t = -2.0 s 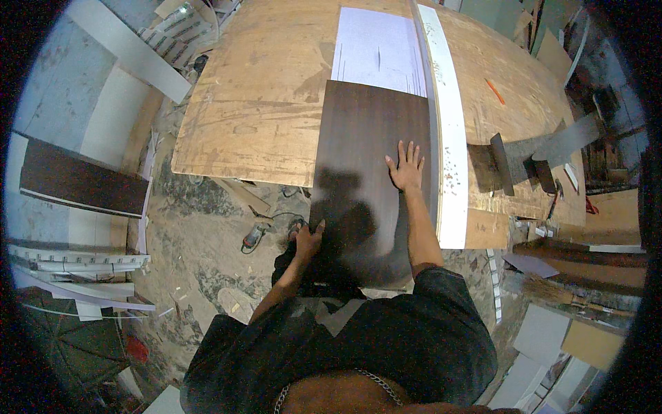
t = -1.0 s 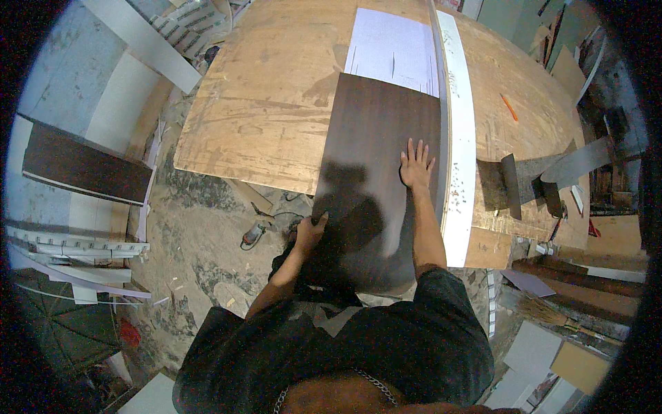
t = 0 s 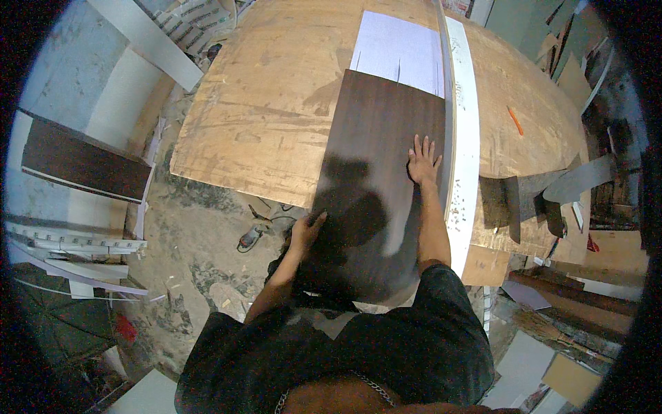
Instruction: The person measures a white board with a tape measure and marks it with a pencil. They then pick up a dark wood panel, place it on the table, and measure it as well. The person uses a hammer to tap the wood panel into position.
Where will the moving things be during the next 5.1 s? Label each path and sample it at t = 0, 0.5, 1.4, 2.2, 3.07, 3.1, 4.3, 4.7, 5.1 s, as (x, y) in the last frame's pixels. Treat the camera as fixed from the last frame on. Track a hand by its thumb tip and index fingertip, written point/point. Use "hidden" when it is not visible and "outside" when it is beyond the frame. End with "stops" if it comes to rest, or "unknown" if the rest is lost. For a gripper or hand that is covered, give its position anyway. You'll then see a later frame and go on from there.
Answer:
dark wood laminate panel: (381, 181) (381, 178) (385, 165) (384, 151) (383, 151) (384, 153) (386, 134) (385, 127) (385, 125)
left hand: (323, 217)/(321, 219) (321, 226)/(313, 233) (343, 181)/(337, 157) (359, 152)/(353, 122) (363, 134)/(354, 107) (363, 134)/(354, 107) (371, 100)/(362, 77) (367, 93)/(357, 73) (364, 143)/(354, 117)
right hand: (412, 150)/(418, 137) (413, 143)/(419, 129) (415, 128)/(420, 116) unknown

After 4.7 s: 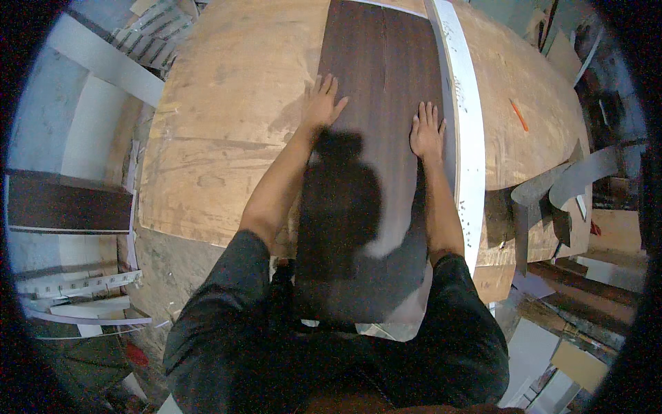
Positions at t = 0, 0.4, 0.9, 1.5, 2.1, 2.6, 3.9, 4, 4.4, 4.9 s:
dark wood laminate panel: (372, 140) (373, 139) (374, 158) (375, 124) (379, 115) (382, 94) (386, 79) (384, 78) (384, 72) (383, 68)
left hand: (347, 100)/(334, 77) (349, 169)/(335, 137) (349, 159)/(336, 129) (348, 115)/(338, 91) (349, 185)/(334, 155) (349, 176)/(336, 149) (359, 121)/(349, 98) (359, 115)/(349, 92) (353, 96)/(346, 77) (350, 85)/(342, 65)
right hand: (417, 117)/(425, 103) (421, 105)/(428, 93) (409, 199)/(423, 182) (413, 147)/(425, 131) (417, 121)/(427, 109) (410, 187)/(423, 170) (429, 162)/(438, 148) (428, 155)/(438, 142) (419, 134)/(435, 123) (416, 122)/(430, 110)

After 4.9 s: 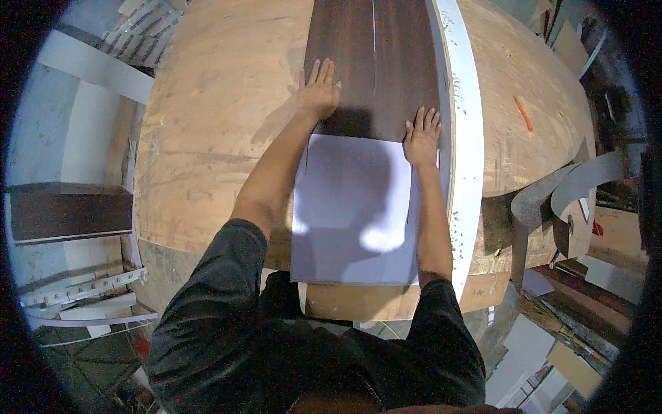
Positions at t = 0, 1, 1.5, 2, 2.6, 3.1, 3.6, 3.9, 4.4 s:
dark wood laminate panel: (373, 64) (371, 45) (378, 49) (376, 41) (378, 37) (403, 26) (402, 23) hidden hidden
left hand: (337, 84)/(330, 63) (338, 73)/(330, 51) (346, 95)/(332, 61) (346, 84)/(334, 52) (347, 77)/(337, 46) (234, 251)/(234, 247) (291, 254)/(300, 244) (291, 254)/(296, 245) (296, 258)/(290, 248)
right hand: (410, 123)/(425, 109) (408, 104)/(418, 88) (412, 101)/(418, 84) unknown

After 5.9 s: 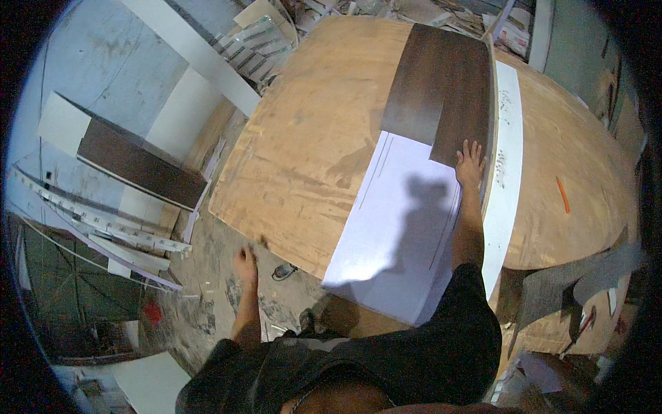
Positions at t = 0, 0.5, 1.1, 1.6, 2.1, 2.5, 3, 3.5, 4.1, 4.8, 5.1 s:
dark wood laminate strip: (416, 85) (416, 85) (370, 81) (284, 172) (283, 161) stops
left hand: (246, 245)/(251, 253) (379, 114)/(376, 117) (315, 105)/(314, 108) (241, 276)/(242, 277) (240, 262)/(229, 258) (309, 233)/(294, 218) stops

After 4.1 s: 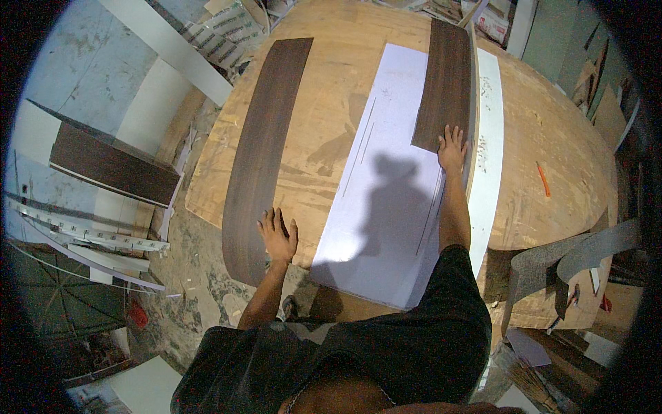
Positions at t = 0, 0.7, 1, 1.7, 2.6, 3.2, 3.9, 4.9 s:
dark wood laminate panel: (446, 84) (447, 83) (444, 83) (443, 84) (435, 83) (438, 66) (253, 158) (232, 201)
dark wood laminate strip: (261, 145) (261, 145) (261, 145) (261, 145) (261, 145) (261, 145) (255, 185) hidden
left hand: (293, 222)/(276, 210) (295, 221)/(279, 208) (294, 222)/(278, 209) (293, 223)/(277, 210) (290, 226)/(274, 214) (294, 225)/(278, 212) (268, 212)/(273, 200) (245, 235)/(236, 214)

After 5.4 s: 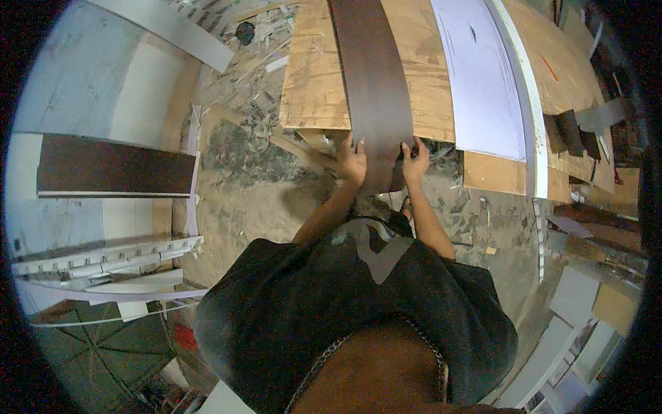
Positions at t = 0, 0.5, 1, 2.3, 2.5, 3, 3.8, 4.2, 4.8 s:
dark wood laminate panel: (374, 88) (370, 84) (371, 81) (381, 60) (381, 60) (381, 60) (348, 179) (345, 196) (339, 196)
white tape measure: hidden hidden hidden hidden (590, 148) (584, 156) (530, 100) (446, 49) (425, 133)
left hand: (363, 141)/(350, 132) (357, 141)/(353, 137) (361, 139)/(357, 139) (320, 148)/(313, 148) (339, 205)/(322, 204) (387, 267)/(365, 274) (358, 158)/(348, 166) (338, 184)/(320, 189) (336, 227)/(342, 235)
right hand: (405, 144)/(417, 136) (405, 143)/(414, 138) (411, 139)/(417, 138) (580, 179)/(579, 176) (579, 159)/(582, 161) (566, 129)/(571, 125) (518, 70)/(519, 63) (431, 54)/(431, 46) (430, 144)/(422, 135)

